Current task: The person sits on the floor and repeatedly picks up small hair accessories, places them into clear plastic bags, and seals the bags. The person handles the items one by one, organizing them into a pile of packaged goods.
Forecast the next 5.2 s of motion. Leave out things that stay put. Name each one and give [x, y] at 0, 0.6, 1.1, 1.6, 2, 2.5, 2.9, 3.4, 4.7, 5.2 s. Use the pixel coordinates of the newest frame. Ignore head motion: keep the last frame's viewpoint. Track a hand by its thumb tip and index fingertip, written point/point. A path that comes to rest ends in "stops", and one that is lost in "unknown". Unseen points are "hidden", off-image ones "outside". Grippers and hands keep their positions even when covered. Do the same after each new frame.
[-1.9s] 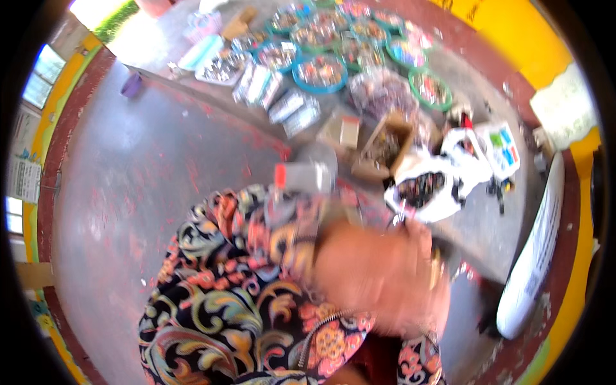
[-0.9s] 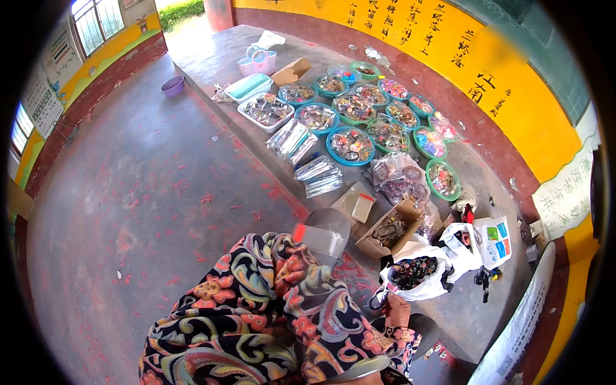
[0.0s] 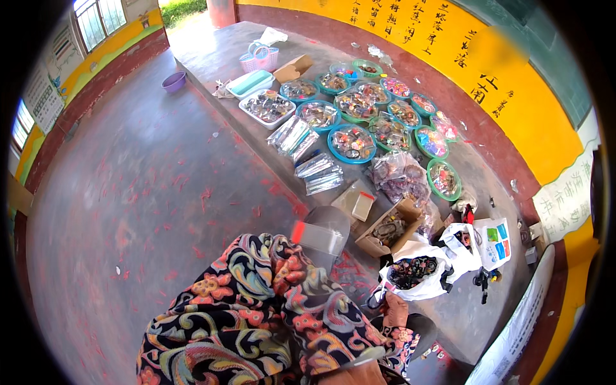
black hair tie in a small clear bag: [376, 298] [377, 299] [380, 297] [378, 301] [378, 296] [376, 291] [371, 294] stops
left hand: [385, 354]/[397, 349] [384, 357]/[395, 353] [381, 363]/[391, 359] [374, 381]/[384, 380] outside [377, 282]/[380, 280] [373, 281]/[376, 283] [370, 280]/[374, 283] stops

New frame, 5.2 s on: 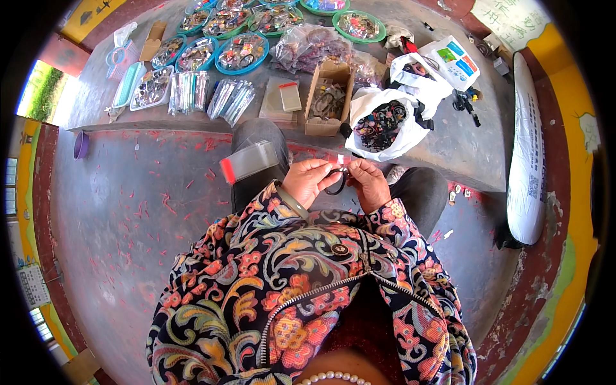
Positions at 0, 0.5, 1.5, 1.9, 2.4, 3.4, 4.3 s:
left hand: [326, 165]/[334, 165] [328, 168]/[336, 166] [333, 180]/[342, 170] [330, 172]/[337, 167] [333, 170]/[338, 166] [331, 175]/[337, 172] [328, 170]/[333, 170]
right hand: [353, 163]/[350, 169] [350, 168]/[351, 161] [343, 180]/[345, 175] [347, 176]/[343, 162] stops

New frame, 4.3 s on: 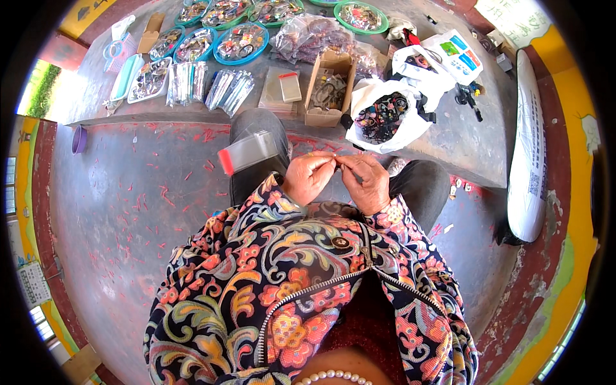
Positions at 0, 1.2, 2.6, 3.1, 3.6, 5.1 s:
black hair tie in a small clear bag: hidden hidden [330, 172] [328, 174] [332, 178] [349, 175]
left hand: [330, 163]/[335, 162] [335, 169]/[341, 157] [322, 150]/[334, 154] [322, 155]/[331, 158] [326, 158]/[336, 161] [347, 162]/[353, 161]
right hand: [347, 167]/[343, 158] [345, 165]/[345, 159] [443, 168]/[441, 168] [450, 234]/[453, 233] [462, 229]/[466, 230] [360, 168]/[358, 166]

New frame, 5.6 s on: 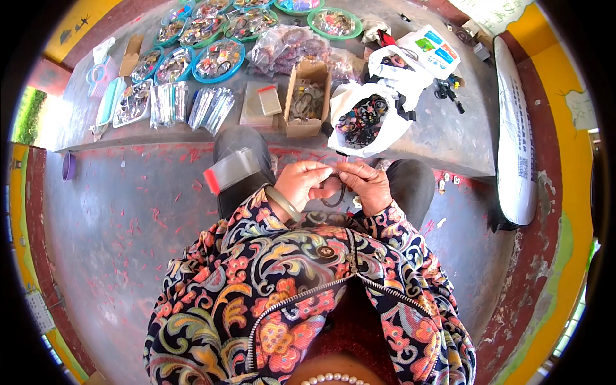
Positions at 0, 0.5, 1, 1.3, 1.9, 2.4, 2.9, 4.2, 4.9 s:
black hair tie in a small clear bag: [333, 191] [333, 194] [330, 193] [326, 181] [328, 183] [328, 184] [344, 165] [338, 180] [331, 175]
left hand: [324, 169]/[332, 171] [321, 169]/[332, 170] [326, 171]/[331, 171] [321, 163]/[327, 165] [325, 167]/[331, 168] [328, 174]/[332, 175] [313, 157]/[319, 162] [333, 180]/[334, 186] [322, 168]/[325, 170]
right hand: [345, 176]/[340, 168] [344, 181]/[340, 176] [343, 181]/[337, 178] [347, 170]/[343, 157] [345, 173]/[344, 174] [339, 180]/[339, 181] [364, 161]/[362, 164] [349, 167]/[347, 168] [343, 169]/[343, 168]

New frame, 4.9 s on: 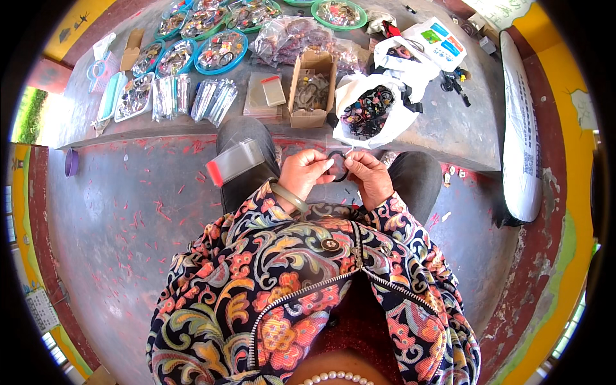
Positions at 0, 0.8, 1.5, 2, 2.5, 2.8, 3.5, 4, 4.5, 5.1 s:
black hair tie in a small clear bag: [337, 167] [339, 169] [336, 170] [335, 173] [340, 168] [341, 171] [346, 166] [342, 159] [338, 155] [337, 151]
left hand: [328, 160]/[331, 161] [332, 165]/[336, 164] [324, 158]/[329, 159] [330, 162]/[330, 164] [337, 174]/[333, 180] [339, 175]/[333, 183] [339, 178]/[338, 182] [335, 171]/[336, 174] [333, 168]/[334, 171] [330, 164]/[330, 168]
right hand: [349, 161]/[349, 159] [347, 163]/[343, 162] [346, 165]/[344, 159] [345, 165]/[346, 165] [351, 160]/[352, 161] [352, 159]/[351, 159] [364, 153]/[361, 162] [359, 154]/[354, 159] [343, 165]/[343, 169] [344, 163]/[344, 167]

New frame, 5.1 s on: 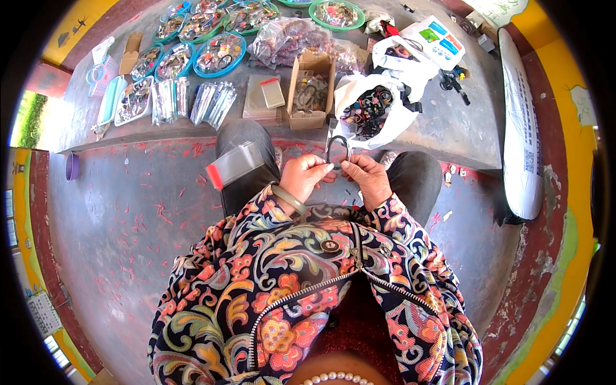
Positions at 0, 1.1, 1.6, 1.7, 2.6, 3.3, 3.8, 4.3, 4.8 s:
black hair tie in a small clear bag: [337, 152] [337, 127] [311, 93] stops
stack of clear plastic bags with red strips: [235, 165] [235, 165] [233, 165] [234, 165] [309, 94] [323, 83] [292, 135] [286, 145] [279, 139]
left hand: [330, 166]/[330, 170] [291, 163]/[295, 161] [235, 164]/[222, 146] [234, 164]/[221, 146] [300, 95]/[300, 92] [312, 90]/[310, 85] [286, 135]/[287, 134] [280, 151]/[281, 147] [270, 142]/[274, 141]
right hand: [344, 164]/[344, 168] [346, 134]/[345, 138] [332, 137]/[328, 140] [332, 144]/[327, 148] [318, 225]/[316, 224] [294, 218]/[290, 216] [322, 172]/[320, 169] [295, 144]/[299, 152] [289, 139]/[294, 146]

